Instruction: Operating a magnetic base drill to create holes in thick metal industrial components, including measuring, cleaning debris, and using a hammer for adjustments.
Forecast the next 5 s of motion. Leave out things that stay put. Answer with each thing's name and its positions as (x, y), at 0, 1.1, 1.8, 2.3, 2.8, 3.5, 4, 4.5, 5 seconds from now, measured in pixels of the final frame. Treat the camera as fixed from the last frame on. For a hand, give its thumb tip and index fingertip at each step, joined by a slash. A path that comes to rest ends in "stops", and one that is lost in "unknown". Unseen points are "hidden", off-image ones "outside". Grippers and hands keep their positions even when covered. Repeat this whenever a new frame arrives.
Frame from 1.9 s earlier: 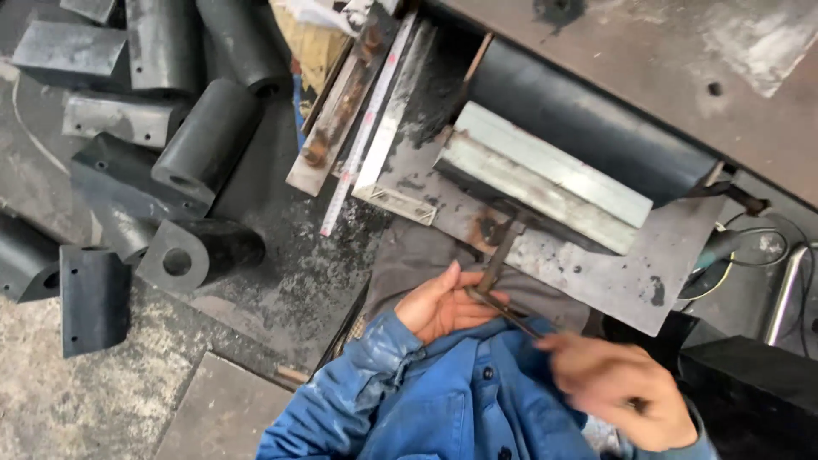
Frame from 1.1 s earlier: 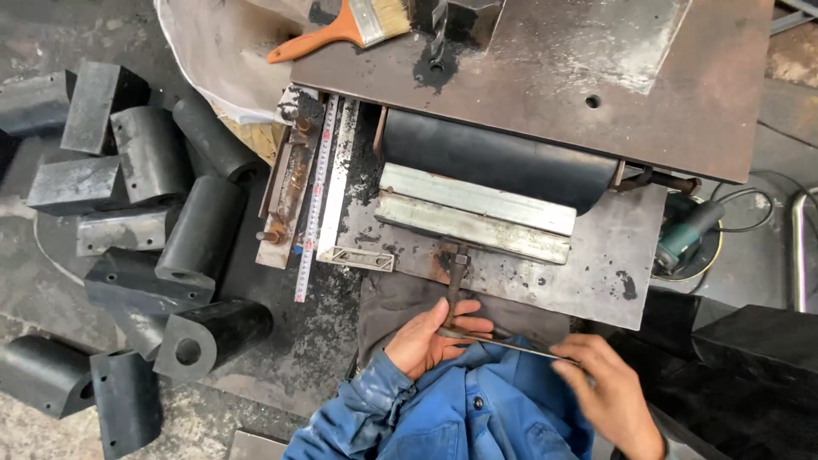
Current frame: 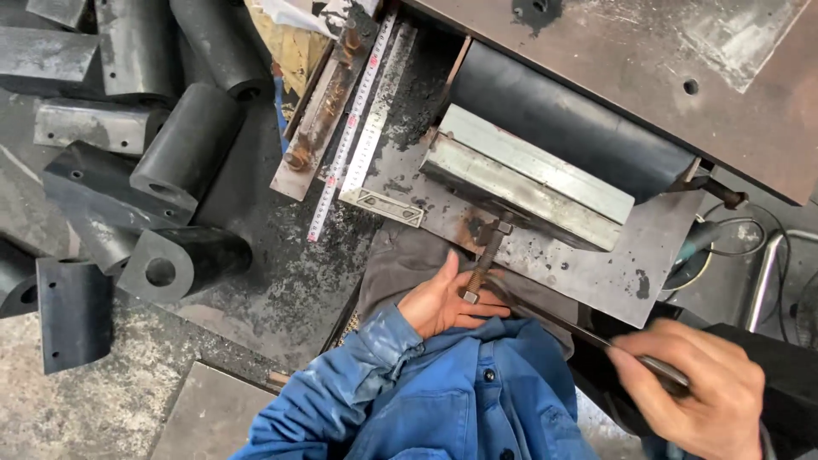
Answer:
steel open-end wrench: (582, 333) hidden (571, 385) outside outside outside (817, 248) (763, 313) outside
long rusty clamp bolt: (484, 262) (491, 245) (486, 276) (481, 265) (483, 267) (441, 277) (418, 280) (453, 272) (441, 280)
dark rusty clamp bolt: (716, 189) (716, 189) (716, 189) (716, 189) (728, 221) hidden hidden hidden hidden
left hand: (451, 252)/(502, 278) (445, 263)/(491, 281) (470, 270)/(506, 285) (486, 282)/(507, 302) (493, 279)/(511, 304) (453, 290)/(462, 308) (434, 292)/(442, 302) (473, 285)/(479, 303) (461, 293)/(466, 307)
right hand: (620, 346)/(629, 341) (442, 330)/(447, 314) (624, 434)/(635, 421) outside outside outside (669, 214)/(654, 217) (752, 341)/(738, 336) outside

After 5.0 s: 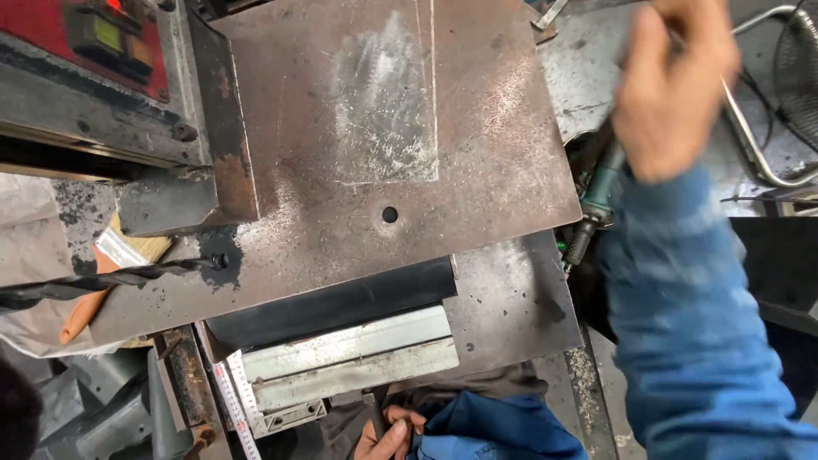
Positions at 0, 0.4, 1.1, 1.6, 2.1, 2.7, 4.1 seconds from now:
steel open-end wrench: (603, 138) (531, 223) (446, 324) stops
hammer with wooden handle: hidden hidden hidden outside outside outside (408, 137)
long rusty clamp bolt: (376, 419) (376, 418) (395, 405) (419, 374) (411, 374) (375, 380) (392, 394)
left hand: (399, 418)/(417, 419) (390, 419)/(408, 420) (400, 426)/(421, 423) (427, 386)/(440, 385) (416, 394)/(430, 391) (378, 416)/(398, 414) (82, 395)/(60, 385)
right hand: (648, 31)/(639, 41) (602, 47)/(589, 32) (539, 270)/(553, 257) (112, 177)/(113, 101) unknown

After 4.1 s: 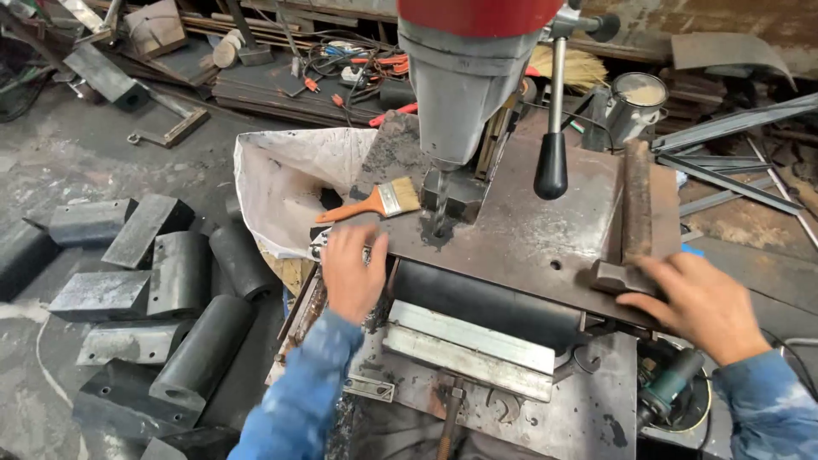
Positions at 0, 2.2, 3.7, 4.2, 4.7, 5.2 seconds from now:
paintbrush with orange handle: (374, 202) (419, 218) (424, 202) (491, 246) (433, 206) (440, 198)
hammer with wooden handle: (635, 224) (677, 178) stops
drill feed handle with black knobs: (556, 115) hidden (577, 136) (585, 134) (585, 138) (578, 138)
left hand: (383, 240)/(374, 229) (385, 249)/(379, 236) (387, 200)/(386, 194) (466, 259)/(456, 248) (379, 192)/(386, 204) (404, 167)/(399, 183)

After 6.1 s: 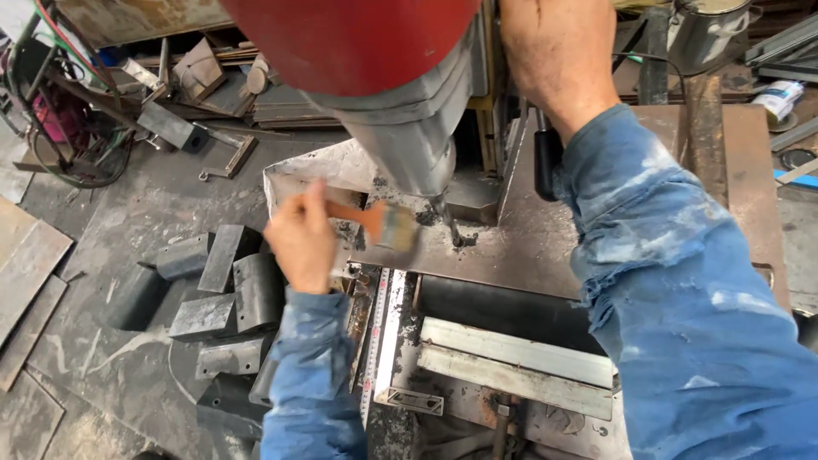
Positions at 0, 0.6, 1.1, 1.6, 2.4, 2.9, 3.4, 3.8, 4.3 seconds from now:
paintbrush with orange handle: (368, 220) (395, 197) (358, 158) (367, 118) (340, 205) (297, 235) (358, 213) (386, 201) (383, 197)
drill feed handle with black knobs: (541, 133) (540, 133) (532, 141) (521, 138) (539, 139) (547, 138) (553, 133) (542, 131) (544, 126)
left hand: (317, 180)/(322, 201) (371, 165)/(372, 182) (365, 142)/(366, 154) (382, 114)/(381, 123) (306, 186)/(322, 203) (281, 223)/(287, 230) (333, 240)/(345, 223) (399, 227)/(375, 194) (393, 207)/(358, 190)

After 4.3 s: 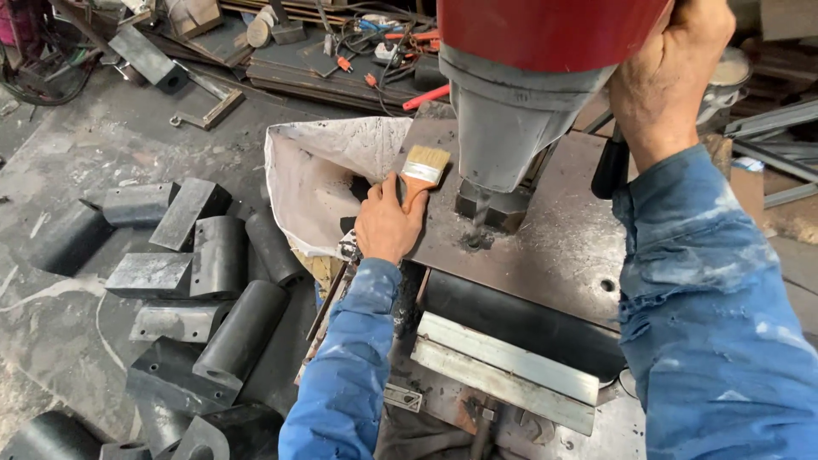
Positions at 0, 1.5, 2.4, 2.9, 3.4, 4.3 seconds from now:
drill feed handle with black knobs: (617, 141) (617, 131) (616, 128) (618, 127) (618, 131) (675, 34)
right hand: outside/(642, 14) outside/(640, 22) outside/(631, 31) (653, 2)/(628, 33) outside/(627, 40) outside

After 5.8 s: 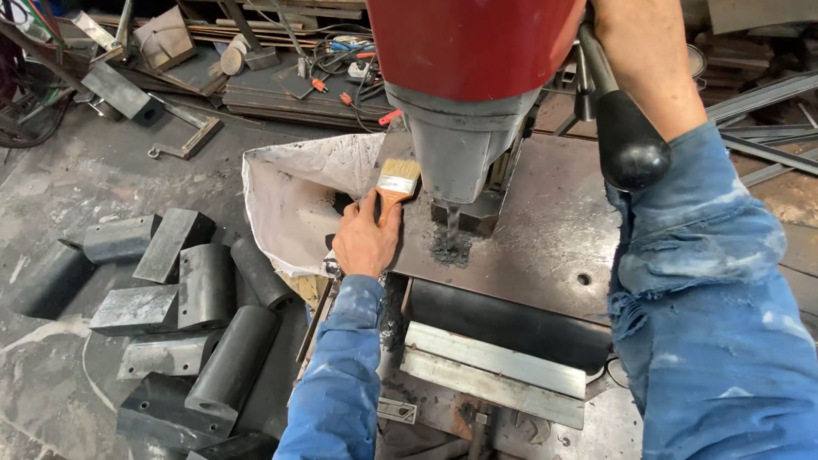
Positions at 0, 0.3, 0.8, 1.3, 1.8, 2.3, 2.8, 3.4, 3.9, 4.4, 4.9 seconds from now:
drill feed handle with black knobs: (611, 89) (610, 96) (605, 109) (601, 114) (599, 119) (595, 120) (591, 122) (585, 122) (586, 129) (580, 132) (578, 130)
right hand: (575, 10)/(575, 16) (584, 33)/(584, 36) (587, 26)/(587, 28) (589, 19)/(586, 18) (595, 12)/(585, 16) outside/(579, 24) outside/(574, 25) outside/(558, 12) outside/(564, 18) outside/(556, 13) outside/(565, 24)

